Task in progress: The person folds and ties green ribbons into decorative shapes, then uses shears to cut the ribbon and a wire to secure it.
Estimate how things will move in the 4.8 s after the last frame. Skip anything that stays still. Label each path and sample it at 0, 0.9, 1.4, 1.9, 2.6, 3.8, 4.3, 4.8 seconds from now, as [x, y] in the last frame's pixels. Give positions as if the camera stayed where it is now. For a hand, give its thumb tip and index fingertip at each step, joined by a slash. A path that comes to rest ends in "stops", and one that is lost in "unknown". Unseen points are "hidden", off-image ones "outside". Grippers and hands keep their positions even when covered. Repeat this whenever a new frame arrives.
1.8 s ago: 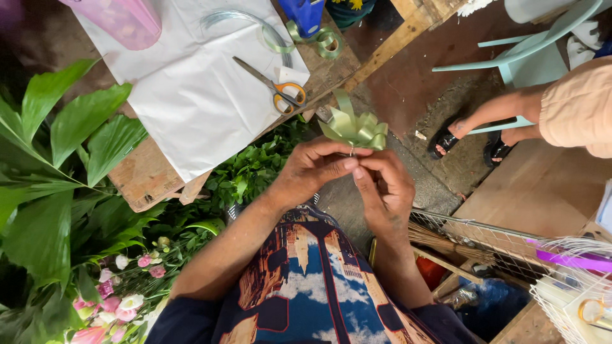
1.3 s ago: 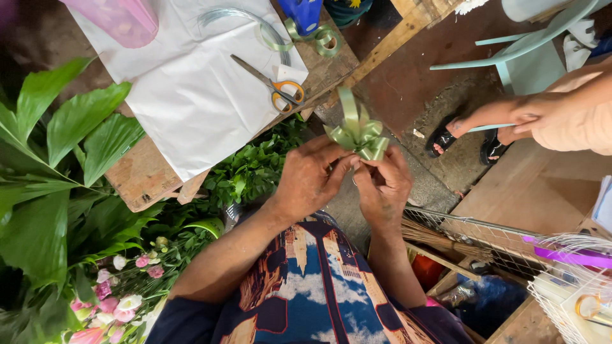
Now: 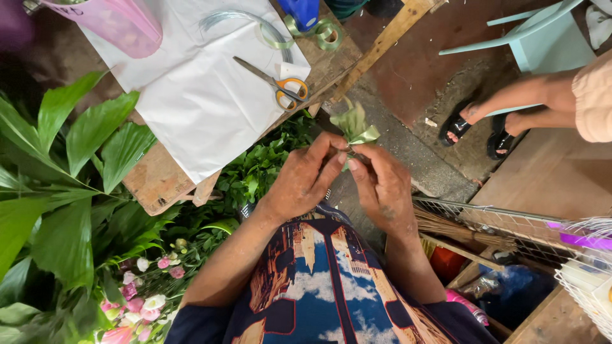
green ribbon bow with wire: [354, 129] [364, 172] [376, 178] [342, 179] [342, 168] [346, 174] [293, 159] [188, 141]
left hand: [343, 156]/[344, 154] [335, 139]/[346, 127] [302, 230]/[366, 136] [350, 192]/[351, 138] [356, 170]/[359, 156] [345, 181]/[350, 177] [306, 168]/[306, 156] [201, 143]/[197, 141]
right hand: [359, 156]/[350, 148] [379, 177]/[377, 180] [383, 177]/[387, 189] [368, 172]/[358, 164] [361, 170]/[361, 170] [367, 140]/[363, 141] [336, 173]/[332, 146] [300, 196]/[295, 196]

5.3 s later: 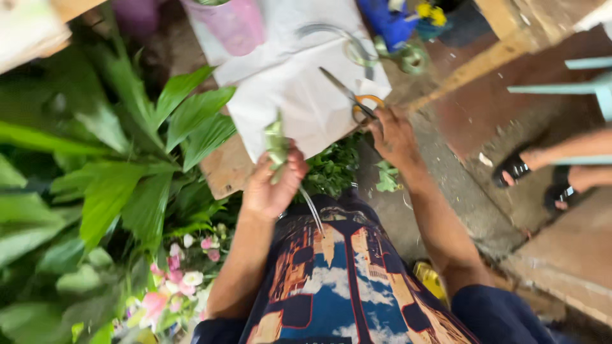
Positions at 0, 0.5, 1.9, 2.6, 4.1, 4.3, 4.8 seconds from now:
green ribbon bow with wire: [276, 146] [301, 160] [324, 148] [342, 151] [348, 148] [355, 146] [359, 129]
orange and grey scissors: [355, 99] [363, 102] [369, 168] [379, 157] [384, 157] [387, 152] [424, 147]
left hand: [275, 159]/[287, 143] [298, 172]/[317, 158] [319, 155]/[340, 151] [334, 156]/[357, 156] [338, 153]/[360, 154] [344, 151]/[363, 155] [351, 135]/[364, 137]
right hand: [372, 125]/[374, 115] [370, 113]/[370, 109] [381, 203]/[371, 186] [385, 178]/[362, 146] [396, 192]/[375, 180] [396, 188]/[375, 179] [403, 175]/[401, 174]

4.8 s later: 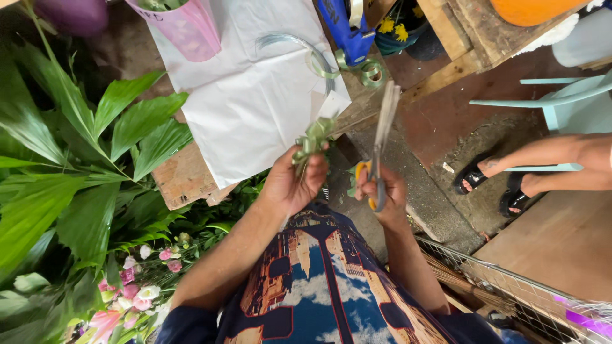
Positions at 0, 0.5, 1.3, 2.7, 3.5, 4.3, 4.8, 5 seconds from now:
green ribbon bow with wire: [314, 140] [291, 118] [308, 157] [337, 145] outside hidden hidden hidden
orange and grey scissors: [376, 161] [343, 174] [341, 161] [370, 183] [354, 202] [359, 213] [363, 203] [341, 139]
left hand: [305, 146]/[319, 148] [298, 130]/[299, 107] [313, 155]/[311, 146] [345, 146]/[344, 134] outside outside [183, 28]/[176, 27] [293, 174]/[301, 171]
right hand: [357, 186]/[357, 185] [333, 196]/[332, 187] [333, 186]/[326, 179] [352, 187]/[357, 203] [346, 206]/[352, 219] [354, 222]/[358, 229] [352, 212]/[361, 220] [328, 155]/[340, 160]

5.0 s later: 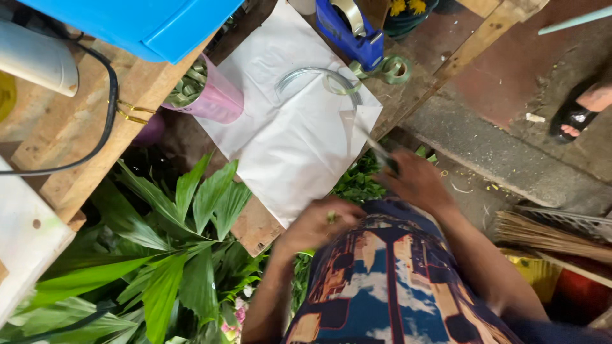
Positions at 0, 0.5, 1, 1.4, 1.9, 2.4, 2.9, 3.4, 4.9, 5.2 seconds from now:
orange and grey scissors: [382, 153] [307, 130] stops
green ribbon roll: [396, 70] [396, 70] [393, 73] [476, 200] [599, 59] [390, 75] [395, 124] stops
green ribbon strand: hidden hidden hidden [399, 163] [425, 170] [374, 172] [383, 158] [415, 150] [409, 170] [402, 170]
left hand: [341, 211]/[348, 206] [502, 315]/[533, 310] [394, 186]/[399, 178] [440, 195]/[446, 183] [351, 219]/[358, 224] [340, 247]/[344, 247] [375, 167]/[387, 166] [413, 147]/[414, 143] [389, 168]/[392, 176] [404, 175]/[404, 180]
right hand: [373, 173]/[388, 171] [357, 148]/[361, 144] [388, 93]/[396, 85] [488, 202]/[462, 193] [581, 62]/[589, 63] [379, 83]/[395, 80] [404, 202]/[394, 185] [411, 178]/[411, 168] [412, 185]/[411, 180] [410, 185]/[412, 158]

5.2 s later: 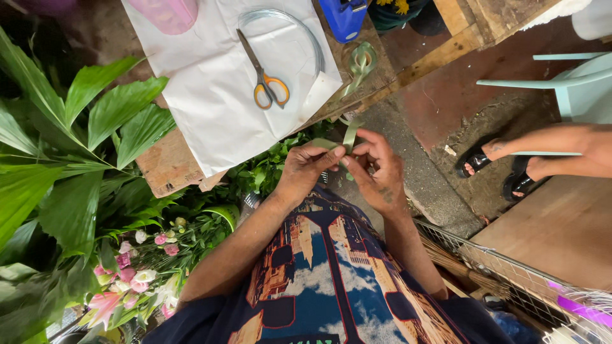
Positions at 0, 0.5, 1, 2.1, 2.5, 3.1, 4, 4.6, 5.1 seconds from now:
green ribbon strand: [344, 143] [338, 145] [280, 137] [166, 155] [259, 154] [334, 149] [338, 150] [339, 153] [333, 158]
left hand: [344, 148]/[342, 154] [341, 159]/[337, 160] [286, 151]/[287, 139] [154, 159]/[154, 152] [261, 163]/[261, 153] [350, 163]/[345, 157] [343, 165]/[339, 154] [341, 172]/[338, 159] [342, 177]/[340, 160]
right hand: [347, 159]/[357, 133] [341, 165]/[352, 131] [383, 80]/[385, 77] [387, 77]/[396, 81] [349, 178]/[366, 174] [351, 144]/[340, 137] [350, 133]/[339, 132] [348, 132]/[339, 131] [344, 134]/[340, 130]

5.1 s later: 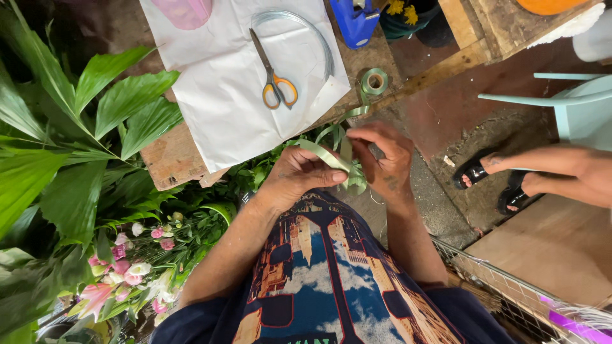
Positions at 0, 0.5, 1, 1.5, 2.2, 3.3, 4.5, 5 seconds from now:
green ribbon strand: [338, 159] [344, 153] [341, 149] [343, 146] [340, 139] [332, 140] [321, 135] [304, 126]
left hand: [346, 178]/[345, 160] [350, 167]/[347, 146] [345, 161]/[342, 153] [344, 159]/[343, 150] [341, 150]/[338, 143] [334, 147]/[331, 143] [323, 135]/[321, 137] [303, 124]/[301, 125]
right hand: [350, 135]/[346, 131] [351, 144]/[356, 140] [346, 147]/[348, 145] [347, 143]/[352, 145] [349, 139]/[355, 143] [336, 152]/[341, 144] [332, 159]/[341, 140] [323, 157]/[321, 156]

